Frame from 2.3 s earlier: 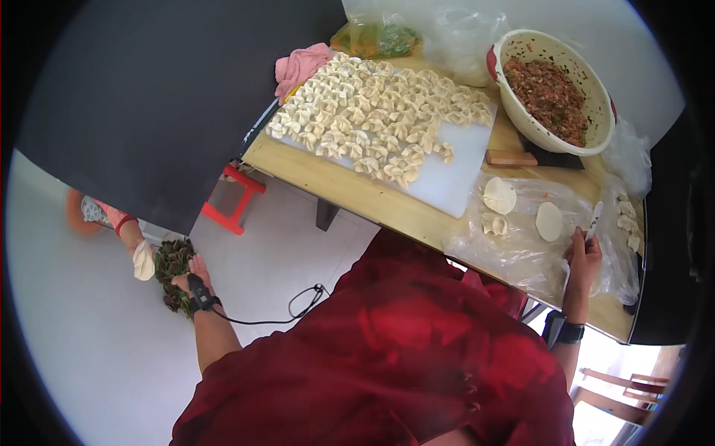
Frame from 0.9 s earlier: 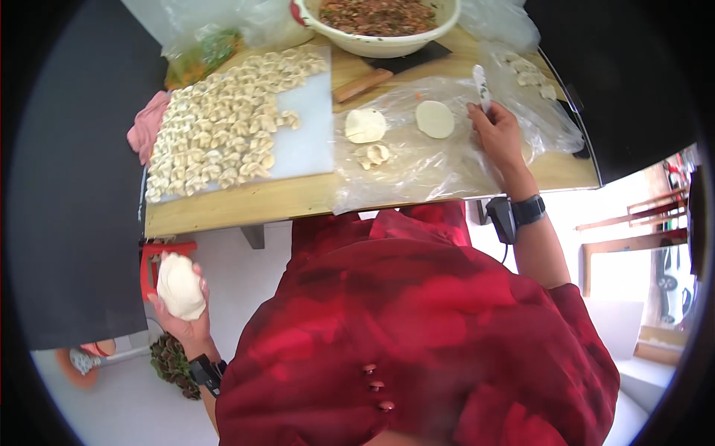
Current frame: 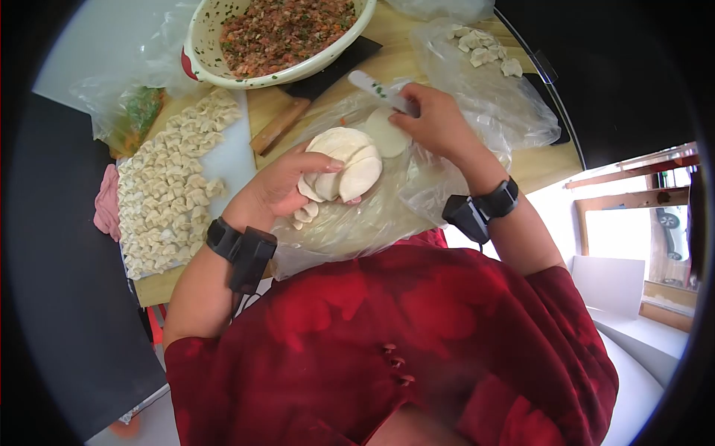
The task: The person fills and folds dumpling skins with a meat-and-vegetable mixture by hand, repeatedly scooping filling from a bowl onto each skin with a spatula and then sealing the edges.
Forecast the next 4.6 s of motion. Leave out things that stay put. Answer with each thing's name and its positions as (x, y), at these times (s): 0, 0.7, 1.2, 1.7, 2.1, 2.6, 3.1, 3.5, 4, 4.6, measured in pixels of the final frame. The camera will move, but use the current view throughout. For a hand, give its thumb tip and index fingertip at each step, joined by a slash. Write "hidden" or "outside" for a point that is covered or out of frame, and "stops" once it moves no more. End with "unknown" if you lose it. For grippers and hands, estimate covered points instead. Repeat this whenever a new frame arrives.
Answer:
metal filling spatula: (383, 94) (400, 151) (386, 140) (385, 120) (368, 117) (345, 117) (338, 111) (347, 112) (329, 132) (331, 105)
stack of dumpling skins: (342, 163) (348, 141) stops
dumpling skin: hidden hidden hidden hidden (345, 151) (329, 154) (324, 147) (329, 155) (331, 170) (322, 160)
left hand: (337, 162)/(360, 144) (354, 142)/(346, 115) (325, 194)/(332, 177) (306, 169)/(316, 153) (324, 156)/(320, 145) (308, 140)/(313, 131) (311, 147)/(308, 138) (313, 148)/(309, 140) (324, 169)/(319, 168) (318, 155)/(315, 153)
right hand: (396, 118)/(404, 105) (410, 175)/(421, 164) (396, 178)/(401, 162) (389, 146)/(402, 134) (368, 150)/(375, 137) (348, 147)/(352, 134) (341, 155)/(348, 155) (346, 149)/(355, 145) (338, 164)/(343, 155) (329, 149)/(337, 148)

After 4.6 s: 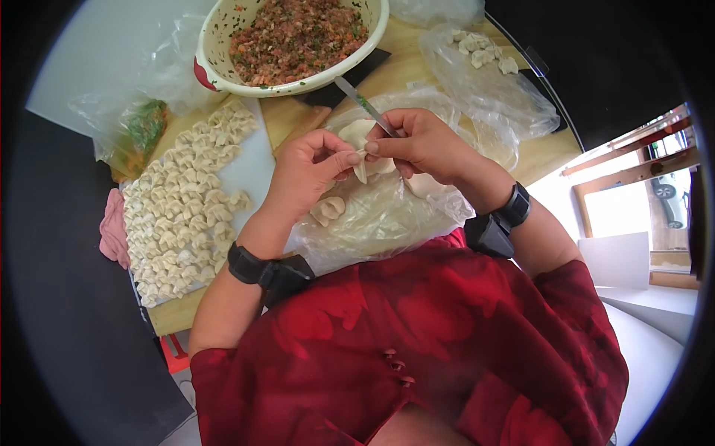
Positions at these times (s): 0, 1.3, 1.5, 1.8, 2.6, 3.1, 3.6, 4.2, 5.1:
metal filling spatula: (368, 107) (372, 51) (347, 23) (342, 40) (323, 62) (324, 71) (311, 67) (322, 37) (323, 16)
dumpling skin: (361, 161) (299, 140) (304, 130) (306, 113) (306, 110) (291, 108) (302, 93) (294, 72) (290, 77)
left hand: (356, 156)/(351, 155) (283, 127)/(296, 123) (289, 116)/(304, 108) (288, 103)/(304, 97) (277, 105)/(297, 93) (258, 102)/(283, 90) (255, 70)/(294, 65) (250, 58)/(285, 54) (275, 66)/(299, 59)
right hand: (369, 149)/(375, 149) (408, 57)/(403, 55) (368, 12)/(360, 11) (365, 33)/(355, 33) (346, 55)/(344, 52) (376, 80)/(342, 64) (363, 54)/(330, 52) (338, 58)/(332, 46) (319, 55)/(320, 53)

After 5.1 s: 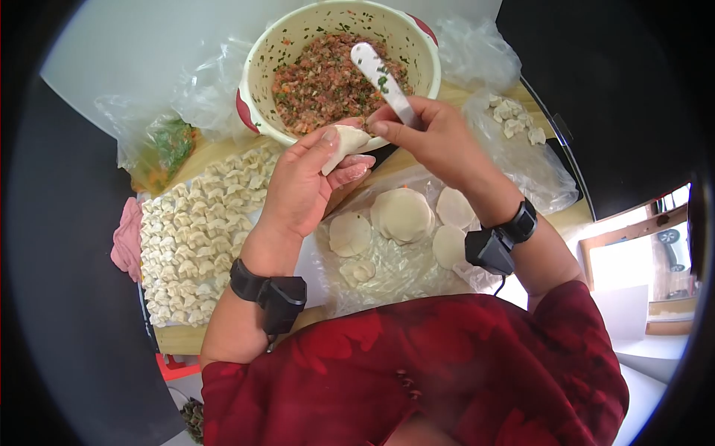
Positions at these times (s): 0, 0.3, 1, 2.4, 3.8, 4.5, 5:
metal filling spatula: (385, 85) (371, 101) (369, 102) (393, 133) (389, 167) (358, 155) (393, 90)
dumpling skin: (345, 145) (349, 140) (351, 141) (282, 199) hidden hidden hidden
dumpling skin: hidden hidden hidden hidden (394, 219) (366, 205) (345, 190)
left hand: (332, 132)/(355, 126) (345, 130)/(360, 122) (348, 140)/(348, 121) (273, 193)/(274, 188) (400, 219)/(400, 190) (362, 188)/(369, 187) (330, 173)/(349, 168)
right hand: (378, 128)/(377, 123) (369, 138)/(368, 132) (365, 140)/(375, 137) (380, 173)/(370, 168) (403, 201)/(398, 199) (376, 190)/(379, 181) (415, 84)/(408, 84)

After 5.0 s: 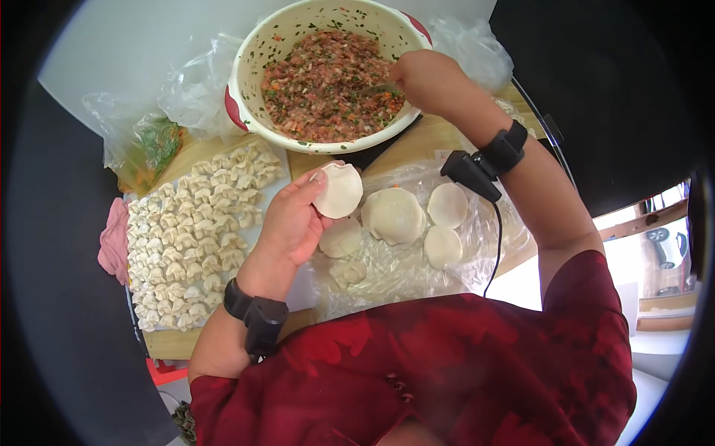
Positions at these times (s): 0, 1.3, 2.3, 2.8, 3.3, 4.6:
metal filling spatula: (385, 88) (351, 151) (356, 124) (363, 132) (362, 111) (376, 216)
dumpling skin: (336, 190) (335, 175) (329, 177) (326, 178) (330, 176) (349, 198)
left hand: (321, 173)/(340, 167) (307, 159)/(328, 149) unknown
right hand: (408, 83)/(401, 83) (391, 151)/(376, 143) (379, 113)/(368, 112) (388, 125)/(381, 124) (397, 103)/(388, 97) (382, 212)/(377, 196)

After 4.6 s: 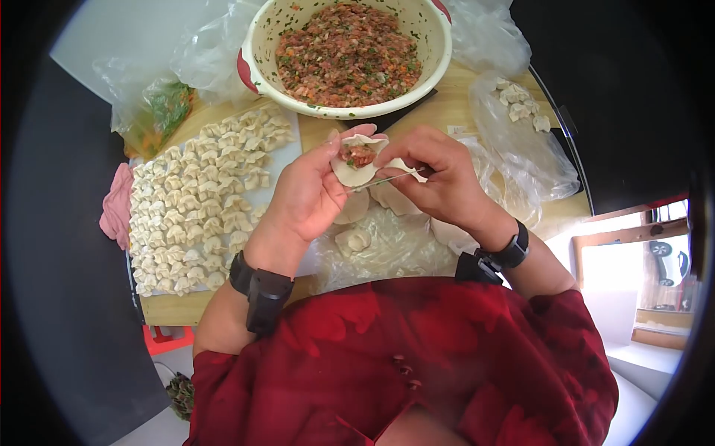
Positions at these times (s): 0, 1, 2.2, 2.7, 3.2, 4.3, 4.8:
metal filling spatula: (385, 178) (403, 115) (431, 119) (466, 136) (446, 186) (465, 127) (439, 189)
round dumpling skin: (451, 232) (451, 232) (451, 232) (451, 232) (450, 223) (443, 208) (443, 208)
dumpling skin: (359, 159) (366, 161) (302, 156) hidden hidden hidden hidden
left hand: (333, 135)/(364, 129) (358, 147)/(377, 136) (292, 151)/(290, 145) (270, 150)/(271, 148) (315, 160)/(316, 147) (418, 195)/(426, 191) (391, 193)/(395, 183)
right hand: (392, 175)/(388, 157) (380, 157)/(383, 149) (387, 143)/(377, 136) (448, 158)/(446, 158) (458, 215)/(460, 200) (456, 160)/(466, 159) (453, 193)/(456, 183)

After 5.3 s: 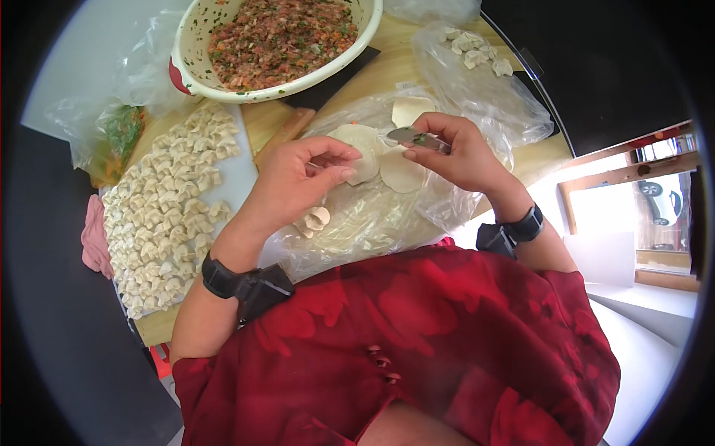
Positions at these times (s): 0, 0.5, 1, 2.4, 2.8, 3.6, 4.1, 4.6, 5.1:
metal filling spatula: (419, 138) (312, 92) (265, 46) (260, 55) (256, 62) (265, 84) (283, 72) (272, 120) (252, 73)
dumpling skin: (357, 163) (333, 159) (248, 145) (231, 128) (240, 82) (245, 84) (246, 89) (260, 101) (265, 118)
left hand: (348, 174)/(352, 157) (326, 133)/(345, 127) (229, 133)/(235, 119) (208, 118)/(232, 111) (210, 83)/(230, 64) (214, 84)/(239, 68) (215, 88)/(240, 71) (231, 94)/(262, 77) (277, 107)/(296, 97)
right hand: (412, 157)/(412, 149) (333, 115)/(331, 99) (287, 52)/(292, 43) (285, 47)/(283, 63) (308, 71)/(281, 50) (307, 78)/(290, 76) (326, 71)/(314, 73) (301, 116)/(291, 101) (270, 95)/(277, 86)

